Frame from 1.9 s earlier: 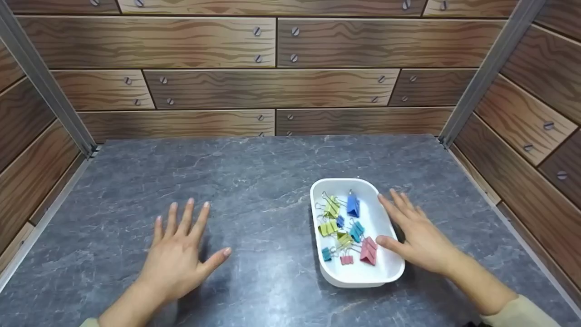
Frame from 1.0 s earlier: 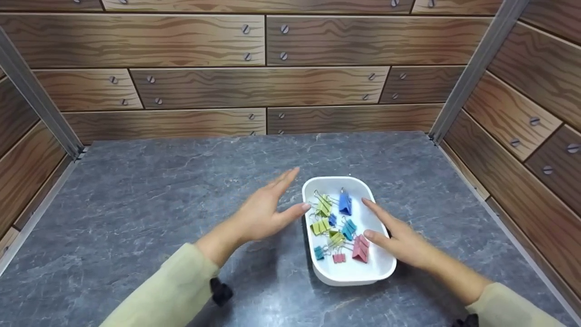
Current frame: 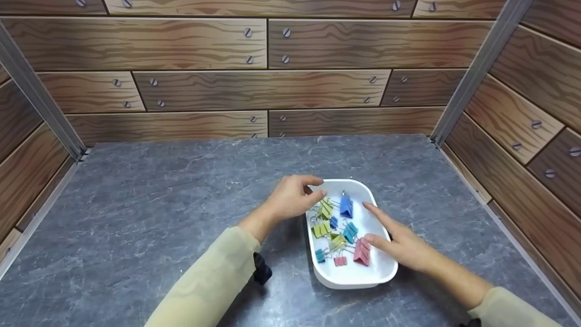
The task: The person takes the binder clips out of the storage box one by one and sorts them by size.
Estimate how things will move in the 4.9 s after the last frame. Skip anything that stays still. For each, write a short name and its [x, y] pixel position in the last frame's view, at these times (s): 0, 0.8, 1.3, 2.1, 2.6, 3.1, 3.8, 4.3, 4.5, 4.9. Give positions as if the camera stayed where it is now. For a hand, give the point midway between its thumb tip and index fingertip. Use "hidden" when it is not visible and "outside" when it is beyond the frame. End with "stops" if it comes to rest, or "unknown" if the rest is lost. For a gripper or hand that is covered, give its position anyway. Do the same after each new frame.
large yellow binder clip: [325, 210] [329, 210] [329, 211] [326, 198] [290, 194] [250, 210] [265, 211] [270, 207] stops
left hand: [332, 191] [337, 196] [334, 197] [328, 182] [292, 178] [254, 194] [273, 193] [281, 190] stops

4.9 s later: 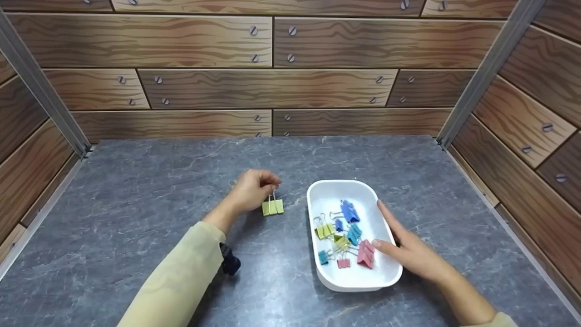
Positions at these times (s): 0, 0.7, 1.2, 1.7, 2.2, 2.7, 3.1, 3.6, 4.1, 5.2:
large blue binder clip: [350, 213] [350, 213] [350, 213] [350, 213] [350, 213] [351, 215] [346, 211] [343, 193] [279, 184] [240, 205]
left hand: [286, 190] [310, 179] [349, 191] [353, 199] [355, 207] [355, 209] [354, 204] [348, 184] [291, 168] [255, 188]

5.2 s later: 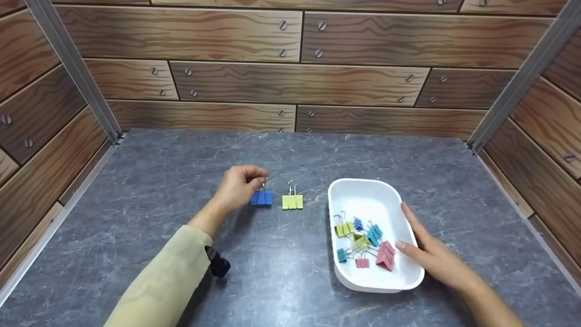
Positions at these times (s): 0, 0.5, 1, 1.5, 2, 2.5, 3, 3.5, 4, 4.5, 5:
left hand: [276, 182] [275, 184] [275, 183] [296, 176] [365, 212] [387, 232] [387, 243] [387, 246] [387, 244] [386, 245] [389, 239]

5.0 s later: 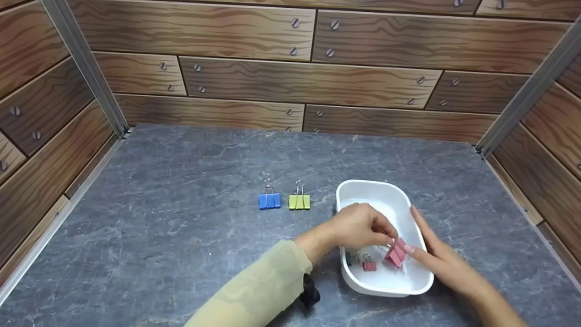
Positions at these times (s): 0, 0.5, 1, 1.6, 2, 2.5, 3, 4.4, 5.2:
large pink binder clip: [396, 253] [396, 238] [361, 204] [300, 191] [273, 190] [253, 194] [244, 194] stops
left hand: [397, 243] [394, 225] [363, 190] [303, 177] [275, 176] [257, 180] [252, 180] [246, 174] [306, 171]

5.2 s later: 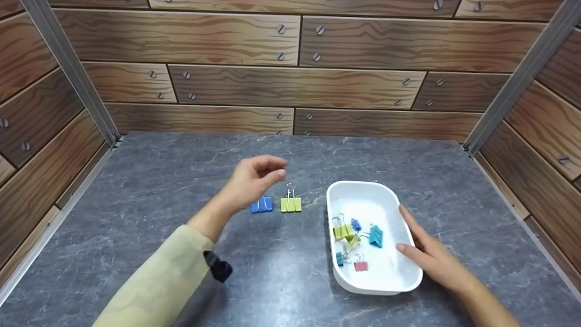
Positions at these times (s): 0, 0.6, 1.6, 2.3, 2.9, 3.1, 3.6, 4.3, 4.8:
medium yellow binder clip: [343, 232] [343, 232] [343, 232] [343, 232] [343, 233] [343, 232] [348, 212] [303, 201] [290, 216]
left hand: [296, 174] [357, 191] [357, 213] [355, 222] [355, 223] [357, 220] [359, 202] [316, 188] [304, 203]

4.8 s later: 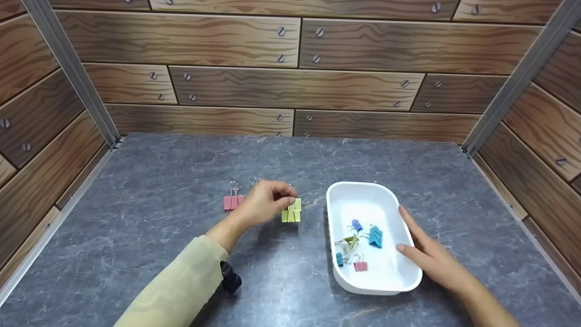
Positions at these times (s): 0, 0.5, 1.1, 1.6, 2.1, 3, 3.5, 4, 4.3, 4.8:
medium yellow binder clip: [290, 216] [289, 222] [293, 230] [294, 231] [293, 231] hidden hidden hidden hidden hidden
medium yellow binder clip: [350, 243] [350, 243] [350, 243] [350, 243] [350, 243] [350, 243] [352, 242] [354, 242] [357, 240] [361, 236]
left hand: [304, 204] [303, 210] [307, 217] [307, 218] [305, 210] [368, 227] [364, 243] [362, 248] [364, 243] [369, 234]

